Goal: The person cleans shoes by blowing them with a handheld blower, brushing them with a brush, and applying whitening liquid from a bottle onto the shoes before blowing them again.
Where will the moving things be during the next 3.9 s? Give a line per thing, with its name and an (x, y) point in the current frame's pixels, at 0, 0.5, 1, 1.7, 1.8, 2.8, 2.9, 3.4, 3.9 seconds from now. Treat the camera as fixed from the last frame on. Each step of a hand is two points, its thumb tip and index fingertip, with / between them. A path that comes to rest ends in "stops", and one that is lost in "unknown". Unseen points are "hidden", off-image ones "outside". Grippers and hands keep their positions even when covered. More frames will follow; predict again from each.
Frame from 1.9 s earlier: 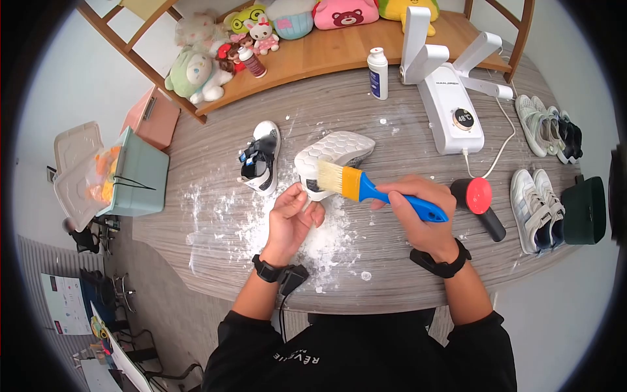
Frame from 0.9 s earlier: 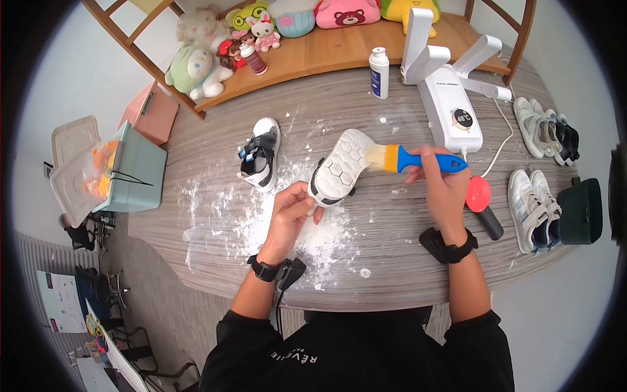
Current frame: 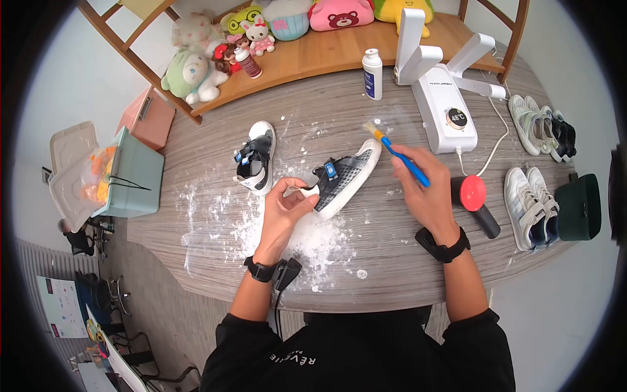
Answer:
blue-handled paint brush: (394, 151) (382, 171) (380, 176) (376, 178) (380, 172) (387, 170) (392, 164) (381, 172) (399, 159)
black and white child's sneaker: (342, 178) (321, 171) (328, 170) (332, 176) stops
left hand: (315, 197)/(307, 186) (314, 199)/(294, 180) (323, 203)/(303, 170) (316, 210)/(313, 181) stops
right hand: (393, 161)/(396, 149) (385, 173)/(387, 162) (384, 173)/(379, 170) (382, 179)/(378, 170) (384, 177)/(380, 169) (399, 167)/(389, 163) (406, 164)/(394, 160) (395, 168)/(385, 163) (405, 156)/(397, 155)

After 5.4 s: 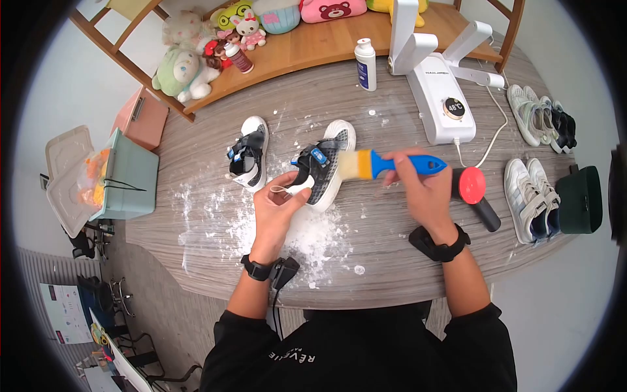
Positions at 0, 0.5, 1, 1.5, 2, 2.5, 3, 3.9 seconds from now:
blue-handled paint brush: (386, 165) (389, 166) (376, 181) (375, 173) (404, 139) (347, 194) (398, 145) (351, 199)
black and white child's sneaker: (322, 165) (321, 166) (320, 164) (318, 171) (314, 167) (308, 154) (311, 160) (309, 155)
left hand: (308, 192)/(300, 174) (303, 190)/(297, 174) (289, 181)/(295, 176) (276, 176)/(295, 169) (265, 175)/(291, 164) (272, 174)/(290, 165) (267, 179)/(291, 163) (278, 177)/(291, 167)
right hand: (394, 160)/(383, 161) (400, 160)/(389, 160) (394, 171)/(382, 168) (392, 171)/(381, 163) (411, 143)/(404, 133) (359, 206)/(353, 194) (406, 148)/(395, 142) (363, 205)/(353, 196)

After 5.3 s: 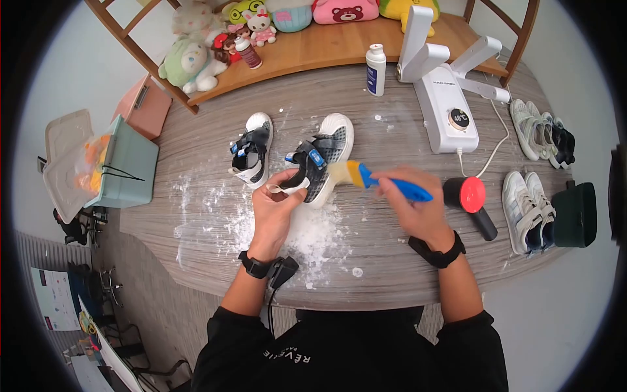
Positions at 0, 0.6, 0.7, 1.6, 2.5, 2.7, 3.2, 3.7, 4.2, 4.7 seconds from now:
blue-handled paint brush: (376, 179) (397, 157) (394, 160) (360, 213) (368, 185) (355, 202) (358, 202) (375, 183) (410, 147) (404, 154)
black and white child's sneaker: (320, 160) (338, 181) (337, 182) (325, 163) (319, 164) (314, 158) (312, 154) (318, 158) (337, 177) (335, 172)
left hand: (304, 191)/(298, 170) (315, 206)/(317, 183) (314, 206)/(316, 183) (308, 190)/(305, 175) (302, 185)/(303, 173) (293, 181)/(297, 173) (285, 173)/(300, 165) (281, 172)/(297, 164) (289, 186)/(310, 177) (300, 197)/(312, 178)
right hand: (380, 188)/(375, 178) (400, 160)/(399, 152) (397, 164)/(396, 156) (366, 214)/(363, 213) (377, 193)/(372, 184) (368, 210)/(360, 202) (367, 210)/(360, 202) (380, 188)/(372, 182) (413, 153)/(406, 145) (407, 158)/(402, 151)

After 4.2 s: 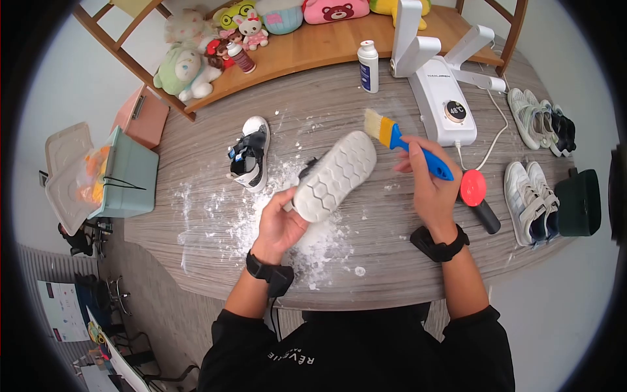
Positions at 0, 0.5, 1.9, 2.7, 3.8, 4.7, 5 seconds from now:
blue-handled paint brush: (405, 142) (399, 150) (385, 159) (350, 198) (394, 152) (369, 178) (360, 194)
black and white child's sneaker: (333, 176) (331, 172) (316, 153) (332, 148) (324, 135) (322, 123) (322, 123)
black and white child's sneaker: (250, 154) (250, 154) (250, 154) (247, 156) (298, 195) (313, 178) (317, 176)
left hand: (287, 188)/(307, 178) (298, 198)/(309, 179) (301, 188)/(289, 166) (259, 174)/(227, 162) (264, 206)/(261, 183) (297, 192)/(289, 178) (297, 192)/(288, 179)
right hand: (408, 148)/(401, 140) (402, 154)/(397, 147) (390, 167)/(384, 160) (353, 212)/(345, 203) (395, 157)/(395, 149) (372, 190)/(370, 176) (357, 215)/(356, 199)

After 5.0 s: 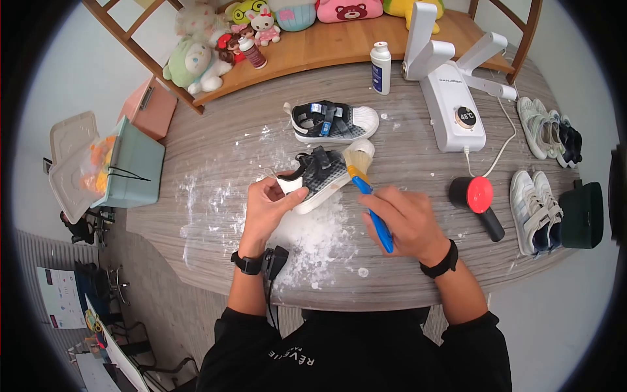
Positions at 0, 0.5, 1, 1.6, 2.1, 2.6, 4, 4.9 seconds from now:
blue-handled paint brush: (368, 196) (349, 218) (363, 204) (391, 181) (425, 169) (408, 171) (430, 164) (379, 183)
black and white child's sneaker: (325, 175) (327, 172) (329, 173) (334, 176) (339, 179) (338, 189) (338, 182) (329, 172)
left hand: (305, 190)/(296, 176) (304, 189)/(297, 174) (309, 191)/(301, 176) (309, 205)/(309, 173) (303, 206)/(313, 175) (299, 210)/(329, 192) (301, 209)/(317, 182) (316, 200)/(309, 185)
right hand: (364, 216)/(364, 201) (357, 234)/(351, 221) (369, 218)/(363, 207) (403, 175)/(393, 174) (435, 159)/(427, 164) (428, 165)/(415, 164) (443, 150)/(430, 157) (380, 199)/(382, 193)

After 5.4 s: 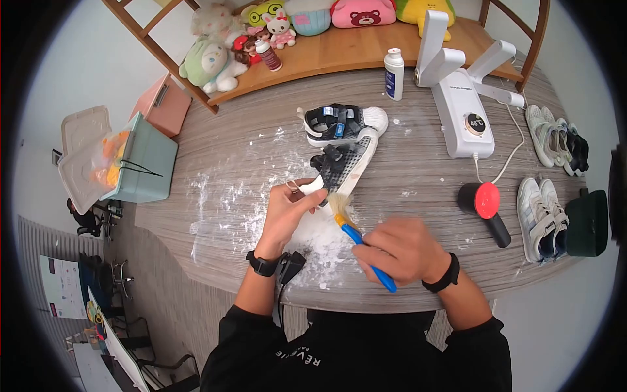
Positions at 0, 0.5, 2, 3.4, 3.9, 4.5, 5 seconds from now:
blue-handled paint brush: (359, 239) (351, 243) (378, 217) (375, 212) (391, 204) (409, 173) (416, 165)
black and white child's sneaker: (342, 168) (337, 172) (342, 173) (343, 169) (354, 171) (363, 181) (358, 187)
left hand: (323, 192)/(317, 181) (316, 187)/(318, 192) (303, 179)/(316, 184) (326, 195)/(322, 183) (337, 204)/(327, 183) (346, 226)/(346, 201) (333, 215)/(332, 187)
right hand: (363, 259)/(362, 251) (357, 263)/(355, 253) (384, 222)/(380, 217) (380, 221)/(378, 216) (396, 203)/(393, 200) (413, 171)/(409, 168) (422, 165)/(417, 159)

